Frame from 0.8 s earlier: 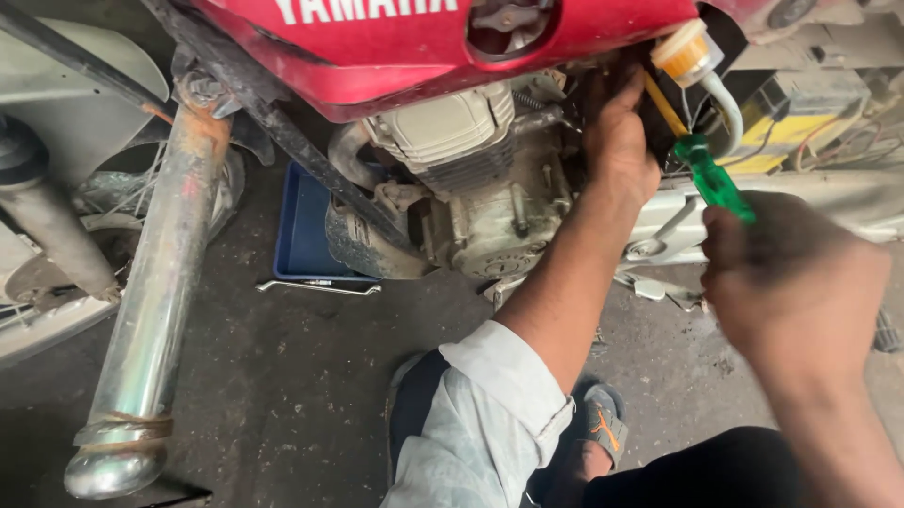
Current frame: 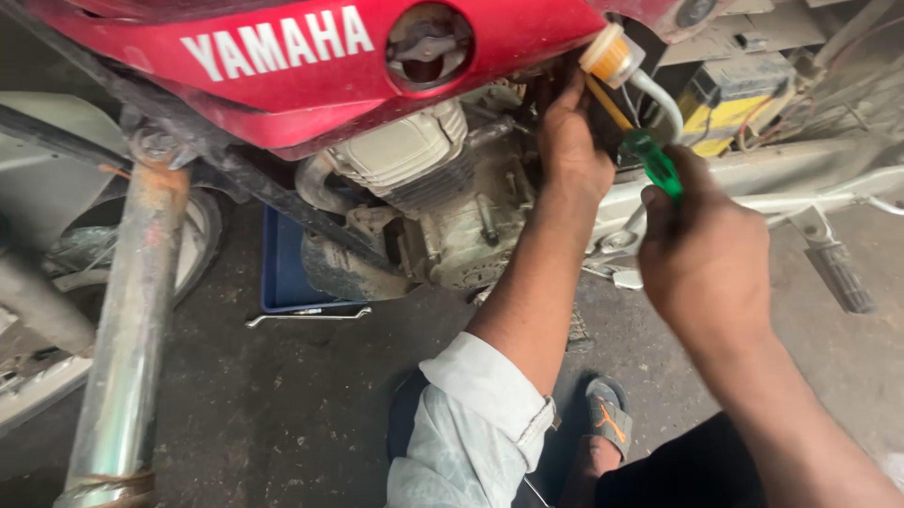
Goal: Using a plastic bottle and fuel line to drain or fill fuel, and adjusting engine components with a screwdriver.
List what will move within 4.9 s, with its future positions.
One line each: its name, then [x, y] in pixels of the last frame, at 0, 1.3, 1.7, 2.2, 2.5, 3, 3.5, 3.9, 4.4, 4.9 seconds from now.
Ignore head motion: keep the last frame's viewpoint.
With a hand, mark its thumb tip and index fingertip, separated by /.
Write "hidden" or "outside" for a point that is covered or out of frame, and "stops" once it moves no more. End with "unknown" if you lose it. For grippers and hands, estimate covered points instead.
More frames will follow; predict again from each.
green-handled screwdriver with yellow shaft: [636, 141] [634, 151] [643, 155] [647, 141] [649, 146] [648, 152] [642, 153] [633, 153] [603, 163] [566, 126]
left hand: [574, 71]/[601, 57] [580, 72]/[601, 59] [586, 70]/[598, 54] [581, 64]/[599, 54] [588, 64]/[603, 51] [588, 67]/[592, 53] [581, 69]/[590, 56] [578, 65]/[575, 47] [560, 93]/[583, 57] [584, 147]/[571, 127]
right hand: [646, 186]/[648, 170] [666, 215]/[667, 208] [708, 210]/[675, 219] [672, 208]/[693, 178] [694, 196]/[686, 193] [663, 206]/[685, 187] [696, 192]/[670, 175] [647, 188]/[643, 168] [603, 185]/[609, 155] [567, 146]/[575, 119]

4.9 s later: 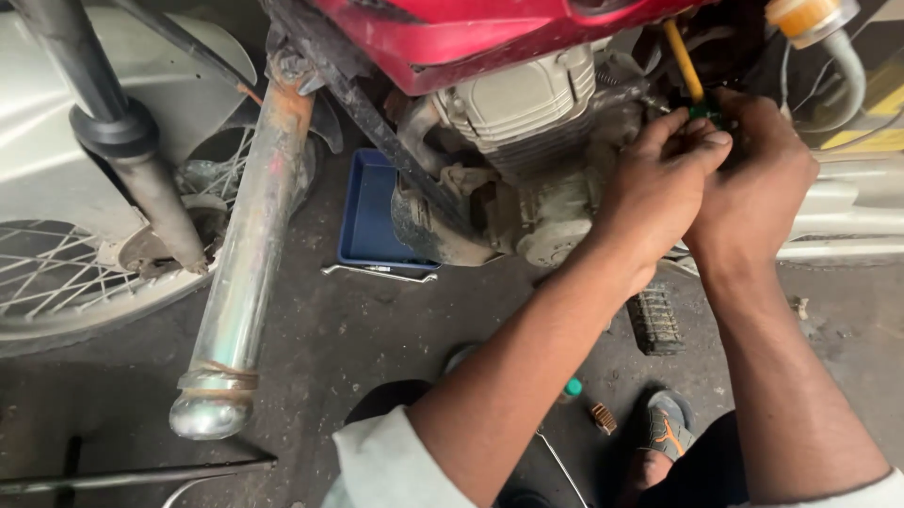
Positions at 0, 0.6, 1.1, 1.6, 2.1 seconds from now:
green-handled screwdriver with yellow shaft: [702, 110] [715, 90] [709, 90] [703, 89] [701, 200]
left hand: [719, 134]/[700, 115] [714, 181]/[700, 133] [715, 194]/[688, 125] [714, 196]/[685, 122] [747, 264]/[757, 225]
right hand: [704, 129]/[719, 101] [725, 115]/[725, 90] [714, 110]/[716, 88] [704, 99]/[713, 61] [701, 230]/[697, 193]

